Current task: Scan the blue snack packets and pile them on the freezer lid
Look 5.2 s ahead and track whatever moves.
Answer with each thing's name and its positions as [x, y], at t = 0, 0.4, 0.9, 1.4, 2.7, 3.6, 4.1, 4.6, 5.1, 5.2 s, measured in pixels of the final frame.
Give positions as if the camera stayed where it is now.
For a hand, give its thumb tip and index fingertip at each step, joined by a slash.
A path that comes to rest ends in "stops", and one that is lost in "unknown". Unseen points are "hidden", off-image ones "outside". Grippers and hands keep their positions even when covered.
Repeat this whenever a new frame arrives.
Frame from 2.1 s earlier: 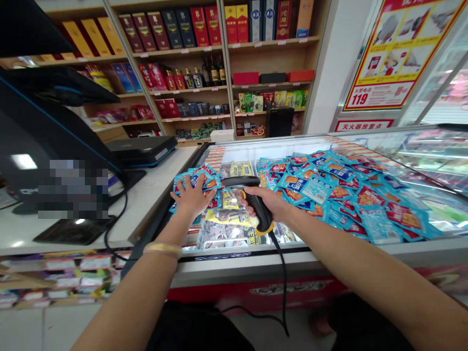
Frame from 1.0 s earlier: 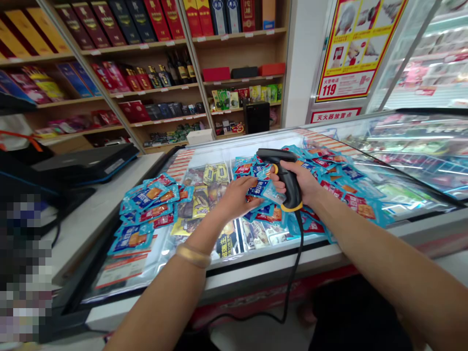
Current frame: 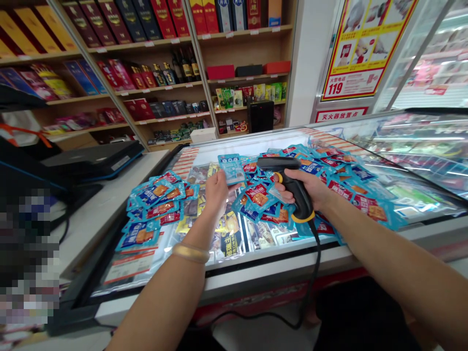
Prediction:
black and yellow barcode scanner: [292, 183] [288, 189] [288, 188] [246, 198] [282, 174] [282, 183] [280, 185] [277, 189] stops
blue snack packet: [232, 170] [233, 168] [234, 169] [153, 187] [142, 205] stops
blue snack packet: hidden hidden hidden hidden [250, 202] [218, 181] [207, 178] [222, 180] stops
left hand: [224, 165]/[231, 173] [226, 166]/[234, 172] [229, 167]/[231, 172] [159, 186]/[163, 175] [268, 208]/[259, 178] [223, 173]/[229, 170] [236, 180]/[231, 178] [245, 188]/[245, 183] [246, 191]/[244, 193] [247, 191]/[245, 192]
right hand: [282, 172]/[280, 180] [276, 179]/[278, 188] [276, 178]/[277, 187] [230, 187]/[233, 196] [270, 161]/[269, 168] [271, 172]/[270, 178] [269, 175]/[268, 181] [267, 180]/[266, 189] [266, 183]/[269, 193] [266, 182]/[268, 192]

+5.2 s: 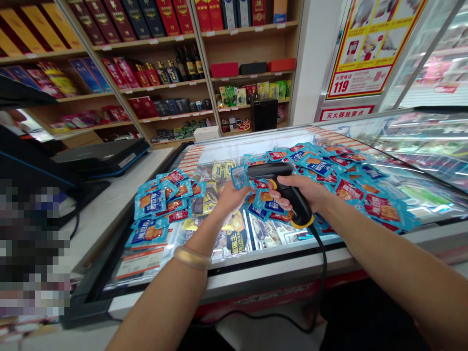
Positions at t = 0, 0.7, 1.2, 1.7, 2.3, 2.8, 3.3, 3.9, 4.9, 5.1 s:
black and yellow barcode scanner: [287, 189] [231, 204] [219, 208] [230, 200] [304, 168] [303, 173] [303, 174] [295, 192] [253, 205] [237, 217]
blue snack packet: [240, 177] [150, 192] [150, 187] [153, 205] [159, 232] stops
blue snack packet: [270, 203] [270, 203] [270, 203] [270, 203] [270, 203] [271, 199] [242, 178] [237, 175] [153, 191] [154, 204]
left hand: [254, 189]/[252, 190] [180, 197]/[154, 179] [190, 197]/[165, 175] [191, 193]/[170, 173] [274, 211]/[268, 175] [266, 209]/[272, 198] [239, 177]/[238, 179] [236, 181]/[232, 174] [162, 202]/[169, 184] [172, 221]/[163, 200]
right hand: [277, 180]/[277, 190] [215, 194]/[217, 203] [203, 198]/[206, 206] [216, 187]/[218, 197] [292, 154]/[290, 162] [292, 161]/[290, 168] [293, 164]/[290, 171] [281, 181]/[280, 191] [237, 195]/[238, 203] [220, 208]/[225, 216]

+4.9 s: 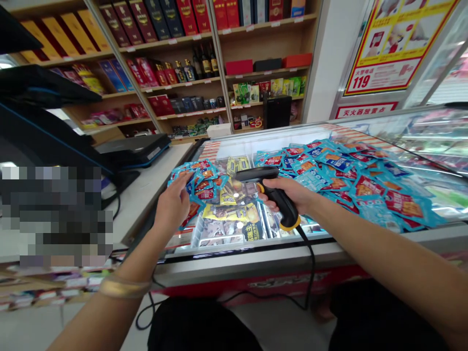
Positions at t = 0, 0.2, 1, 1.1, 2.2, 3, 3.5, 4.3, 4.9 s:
black and yellow barcode scanner: [274, 193] [260, 203] [314, 170] [316, 171] [315, 179] [314, 180] [283, 181] [275, 179] [329, 164]
blue snack packet: [183, 178] [180, 190] [185, 203] stops
blue snack packet: [275, 197] [275, 197] [275, 197] [277, 198] [259, 161] [258, 161] [231, 165] [180, 173] [185, 179]
left hand: [189, 189]/[194, 174] [195, 208]/[186, 189] [274, 204]/[274, 179] [278, 213]/[279, 187] [257, 168]/[256, 166] [255, 168]/[256, 166] unknown
right hand: [260, 183]/[260, 191] [245, 194]/[247, 202] [301, 158]/[300, 168] [304, 157]/[303, 166] [302, 168]/[301, 176] [301, 169]/[301, 178] [270, 169]/[269, 179] [262, 168]/[262, 178] [320, 149]/[318, 158]

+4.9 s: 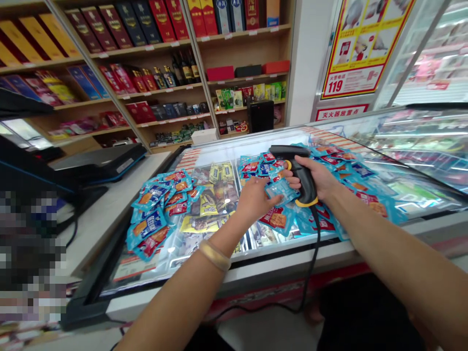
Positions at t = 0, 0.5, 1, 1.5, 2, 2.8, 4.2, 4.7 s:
black and yellow barcode scanner: [300, 171] [301, 173] [296, 184] [297, 183] [250, 192] [228, 200] [297, 177] [293, 187]
blue snack packet: [281, 190] [255, 180] [247, 165] [245, 166] [162, 174] [149, 190] [153, 194] [153, 194]
left hand: [279, 196]/[270, 182] [261, 182]/[256, 182] [244, 172]/[242, 170] [241, 174]/[238, 171] [164, 180]/[166, 166] [170, 200]/[164, 185] unknown
right hand: [291, 157]/[290, 165] [290, 161]/[288, 169] [283, 173]/[283, 183] [285, 172]/[284, 181] [234, 181]/[238, 191] [213, 189]/[216, 199] [286, 165]/[284, 173] [278, 176]/[279, 185]

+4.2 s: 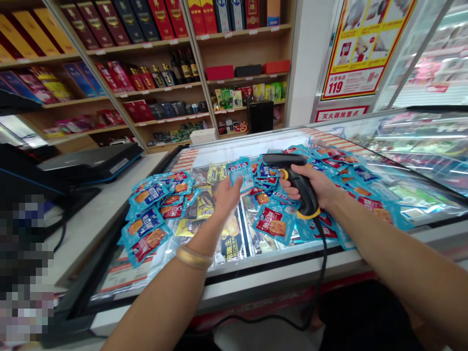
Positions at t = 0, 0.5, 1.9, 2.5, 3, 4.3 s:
black and yellow barcode scanner: [298, 180] [294, 191] [236, 201] [259, 188] [307, 173] [305, 175]
blue snack packet: hidden [238, 178] [183, 195] [186, 204] [189, 212] [189, 212]
right hand: [287, 168]/[284, 176] [278, 179]/[280, 188] [220, 189]/[225, 199] [243, 174]/[246, 185] [296, 160]/[294, 168] [294, 163]/[293, 171]

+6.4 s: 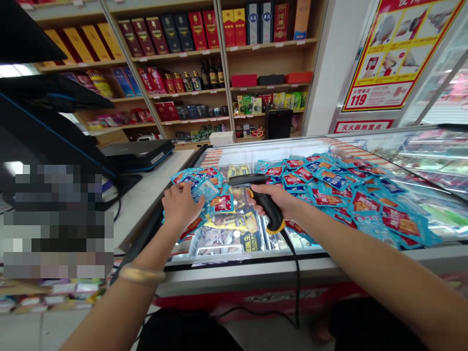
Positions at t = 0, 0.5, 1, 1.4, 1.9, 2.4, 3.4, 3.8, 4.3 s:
black and yellow barcode scanner: [263, 199] [273, 193] [330, 177] [330, 178] [329, 179] [328, 181] [292, 178] [241, 199] [270, 182]
blue snack packet: hidden hidden hidden [290, 181] [276, 169] [282, 169] [224, 165] [195, 190] hidden
left hand: [199, 194]/[190, 184] [216, 186]/[210, 176] [296, 187]/[288, 171] [291, 190]/[293, 179] [278, 170]/[271, 171] [287, 175]/[277, 171] [224, 167]/[216, 161] [194, 192]/[183, 184] [223, 177]/[220, 166]
right hand: [249, 187]/[251, 197] [259, 182]/[262, 192] [319, 165]/[318, 172] [318, 165]/[317, 173] [319, 167]/[317, 175] [317, 169]/[315, 180] [281, 167]/[281, 174] [227, 187]/[230, 196] [259, 170]/[260, 177]

